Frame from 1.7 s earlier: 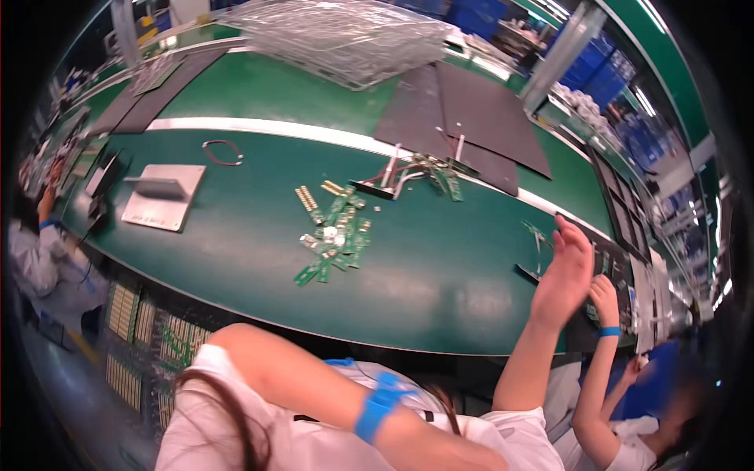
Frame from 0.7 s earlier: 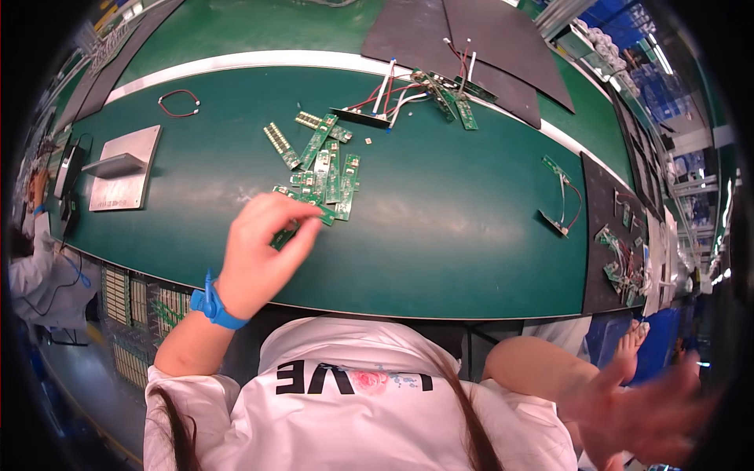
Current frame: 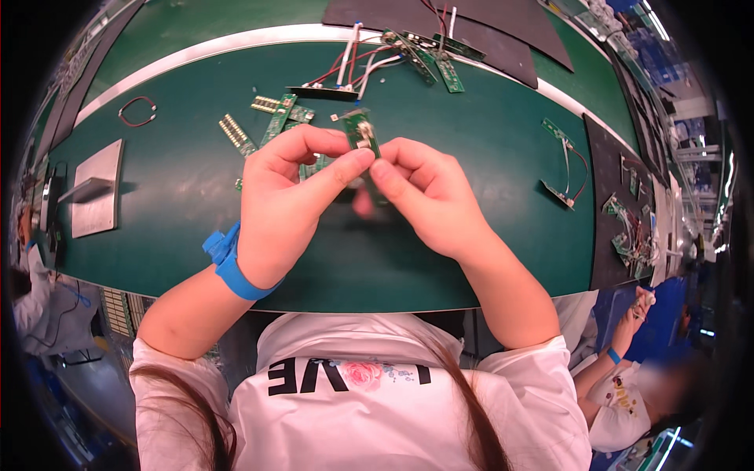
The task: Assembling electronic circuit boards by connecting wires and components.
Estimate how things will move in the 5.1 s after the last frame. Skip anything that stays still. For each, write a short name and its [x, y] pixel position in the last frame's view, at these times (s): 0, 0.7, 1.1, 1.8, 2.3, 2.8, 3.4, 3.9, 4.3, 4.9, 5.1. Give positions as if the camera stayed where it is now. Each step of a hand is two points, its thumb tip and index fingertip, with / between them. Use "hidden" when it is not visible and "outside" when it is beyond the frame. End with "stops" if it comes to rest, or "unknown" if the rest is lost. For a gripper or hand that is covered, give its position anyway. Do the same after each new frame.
narrow green circuit board: [365, 153] [389, 215] [388, 189] [358, 161] [343, 134] [342, 133] [351, 138] [386, 151] [382, 152] [381, 163] [379, 164]
green circuit board with ribbon cable and red wire: [323, 93] [323, 93] [323, 93] [414, 179] [421, 213] [424, 208] [424, 213] [435, 188] [417, 176] [398, 190] [399, 186]
left hand: [354, 166]/[352, 147] [356, 223]/[364, 217] [358, 218]/[360, 208] [350, 160]/[364, 167] [334, 134]/[350, 136] [352, 151]/[357, 147] [352, 165]/[358, 156] [360, 185]/[363, 147] [351, 177]/[358, 151] stops
right hand: [377, 169]/[364, 160] [389, 207]/[388, 218] [391, 136]/[401, 146] [431, 166]/[417, 137] [443, 198]/[428, 176] [439, 196]/[423, 139] [382, 165]/[383, 162] [430, 149]/[428, 140] [426, 170]/[425, 163] [411, 177]/[411, 172] [402, 180]/[402, 176]

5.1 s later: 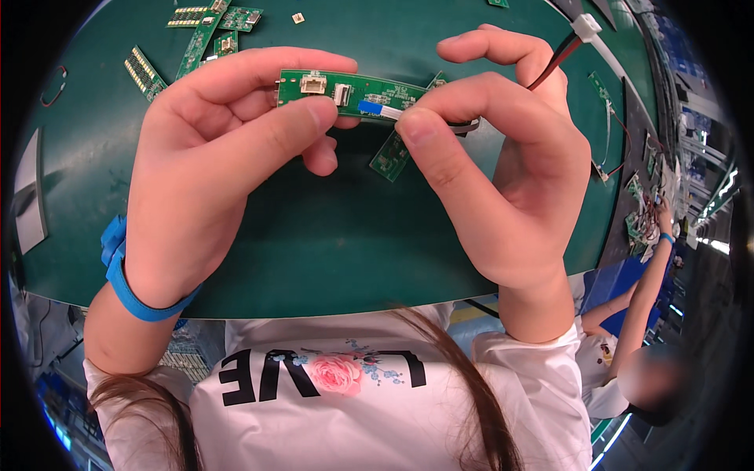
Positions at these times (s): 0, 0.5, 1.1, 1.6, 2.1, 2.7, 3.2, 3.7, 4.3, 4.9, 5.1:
narrow green circuit board: [370, 97] [376, 103] [383, 105] [378, 107] [353, 108] [347, 118] [307, 70] [285, 90] [318, 112] [343, 116] [345, 127]
green circuit board with ribbon cable and red wire: [405, 137] [404, 140] [405, 147] [398, 158] [406, 143] [404, 146] [401, 162] [379, 191] [389, 196] [399, 200] [397, 203]
left hand: [314, 117]/[339, 67] [319, 120]/[348, 75] [326, 121]/[353, 76] [333, 136]/[355, 87] [327, 140]/[347, 89] [324, 144]/[339, 105] [265, 73]/[305, 43] [288, 96]/[309, 18] [308, 145]/[326, 89] [300, 145]/[357, 91] [302, 164]/[358, 98]
right hand: [414, 129]/[415, 121] [407, 125]/[410, 119] [407, 125]/[408, 122] [390, 127]/[395, 123] [381, 128]/[384, 117] [370, 134]/[377, 118] [517, 71]/[645, 20] [453, 112]/[410, 91] [390, 130]/[381, 105] [385, 147]/[392, 128] [382, 157]/[384, 135]

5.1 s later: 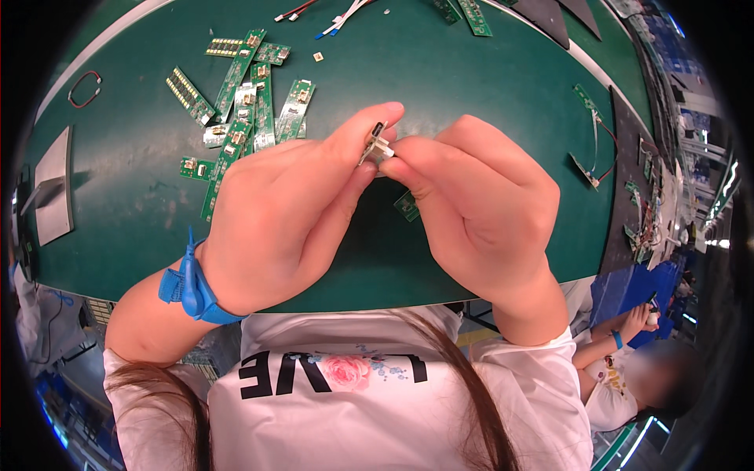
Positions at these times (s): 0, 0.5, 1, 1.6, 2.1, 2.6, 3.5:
narrow green circuit board: [372, 145] [490, 97] [549, 108] [590, 120] stops
green circuit board with ribbon cable and red wire: [410, 204] [525, 194] [575, 186] [608, 181] stops
narrow green circuit board: [293, 115] [293, 115] [293, 115] [381, 103] [393, 195] [391, 150] [378, 125]
green circuit board with ribbon cable and red wire: [474, 15] [474, 15] [474, 15] [474, 15] [474, 15] [471, 4] [496, 95]
left hand: [338, 173]/[380, 125] [325, 126]/[345, 85] [288, 95]/[277, 71] [340, 100]/[335, 48] [353, 228]/[351, 215] [369, 197]/[367, 178] [354, 109]/[362, 141]
right hand: [398, 168]/[400, 151] [510, 89]/[513, 97] [586, 100]/[607, 96] [398, 119]/[390, 141] [397, 191]/[419, 211] [453, 1]/[465, 12] [508, 127]/[507, 133]

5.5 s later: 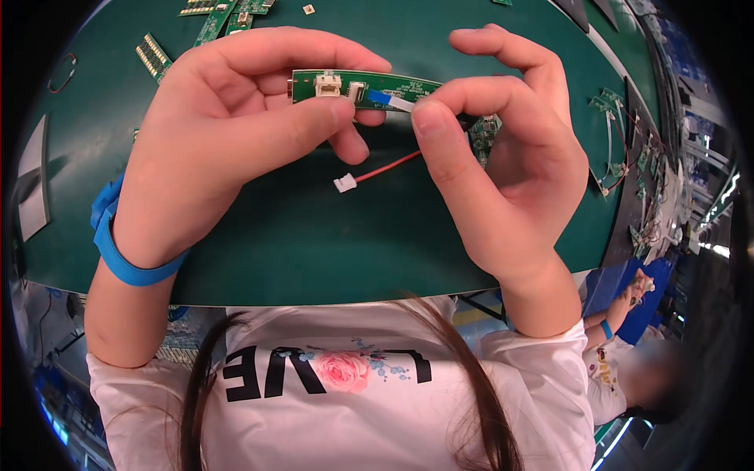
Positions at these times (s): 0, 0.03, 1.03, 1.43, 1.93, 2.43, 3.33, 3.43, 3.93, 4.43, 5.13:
narrow green circuit board: [377, 92] [379, 92] [380, 91] [381, 91] [384, 97] [380, 95] [368, 93] [350, 80] [306, 40] [275, 28] [338, 79]
green circuit board with ribbon cable and red wire: [482, 139] [483, 139] [482, 139] [481, 134] [484, 138] [480, 139] [474, 136] [480, 138] [445, 176] [340, 114] [449, 200]
right hand: [430, 116]/[431, 111] [433, 115]/[433, 112] [415, 118]/[419, 103] [426, 113]/[428, 100] [422, 116]/[424, 102] [417, 122]/[420, 105] [372, 112]/[422, 56] [408, 154]/[434, 86] [425, 125]/[436, 111] [474, 68]/[432, 81] [391, 105]/[390, 89]

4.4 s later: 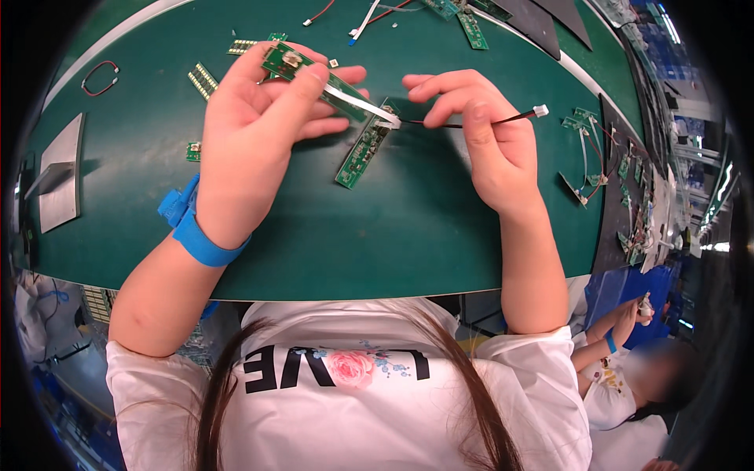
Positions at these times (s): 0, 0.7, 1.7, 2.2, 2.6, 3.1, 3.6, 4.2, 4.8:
narrow green circuit board: [318, 82] [361, 122] hidden hidden [471, 135] hidden hidden hidden hidden
green circuit board with ribbon cable and red wire: [366, 146] [435, 197] hidden hidden hidden hidden hidden hidden hidden
narrow green circuit board: hidden hidden hidden hidden hidden hidden hidden [350, 66] [405, 65]
left hand: [321, 69]/[334, 53] [352, 142]/[372, 86] [314, 118]/[329, 92] [394, 145]/[402, 110] [441, 141]/[450, 99] [450, 149]/[436, 73] [305, 132]/[291, 94] [239, 98]/[249, 50] [344, 85]/[336, 46]
right hand: [451, 113]/[425, 122] [398, 141]/[397, 130] [345, 132]/[350, 123] [414, 143]/[416, 126] [465, 134]/[465, 125] [578, 114]/[577, 109] [633, 130]/[646, 127] [357, 121]/[376, 59] [401, 65]/[407, 45]

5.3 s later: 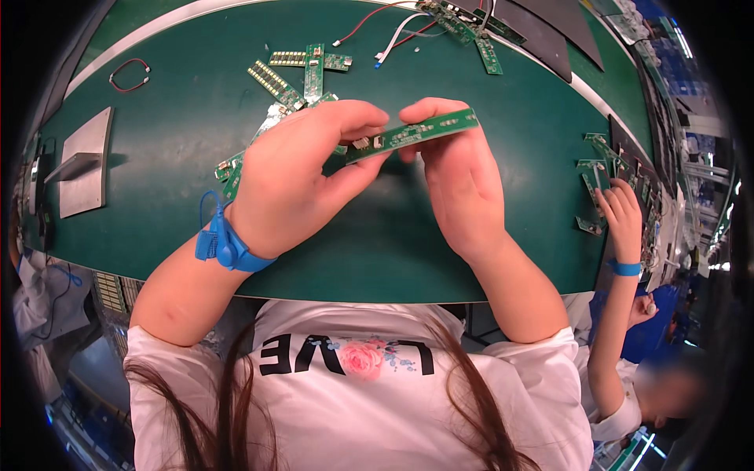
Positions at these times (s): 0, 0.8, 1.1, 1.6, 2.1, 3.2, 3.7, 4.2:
narrow green circuit board: [412, 133] [408, 168] [399, 166] [386, 151] hidden [395, 150] [400, 152] [400, 157]
green circuit board with ribbon cable and red wire: [500, 26] [500, 26] [516, 25] [434, 139] [438, 160] [494, 132] [495, 136] [496, 139]
left hand: [369, 148]/[374, 116] [385, 198]/[379, 171] [376, 193]/[383, 185] [379, 180]/[386, 171] [389, 158]/[389, 167] [396, 161]/[393, 173] [395, 163]/[394, 173] [392, 168]/[391, 179]
right hand: [452, 127]/[418, 110] [506, 38]/[525, 29] [515, 35]/[521, 38] [475, 154]/[469, 137] [430, 185]/[427, 173] [483, 174]/[516, 139] [462, 142]/[463, 132] [517, 119]/[565, 114]

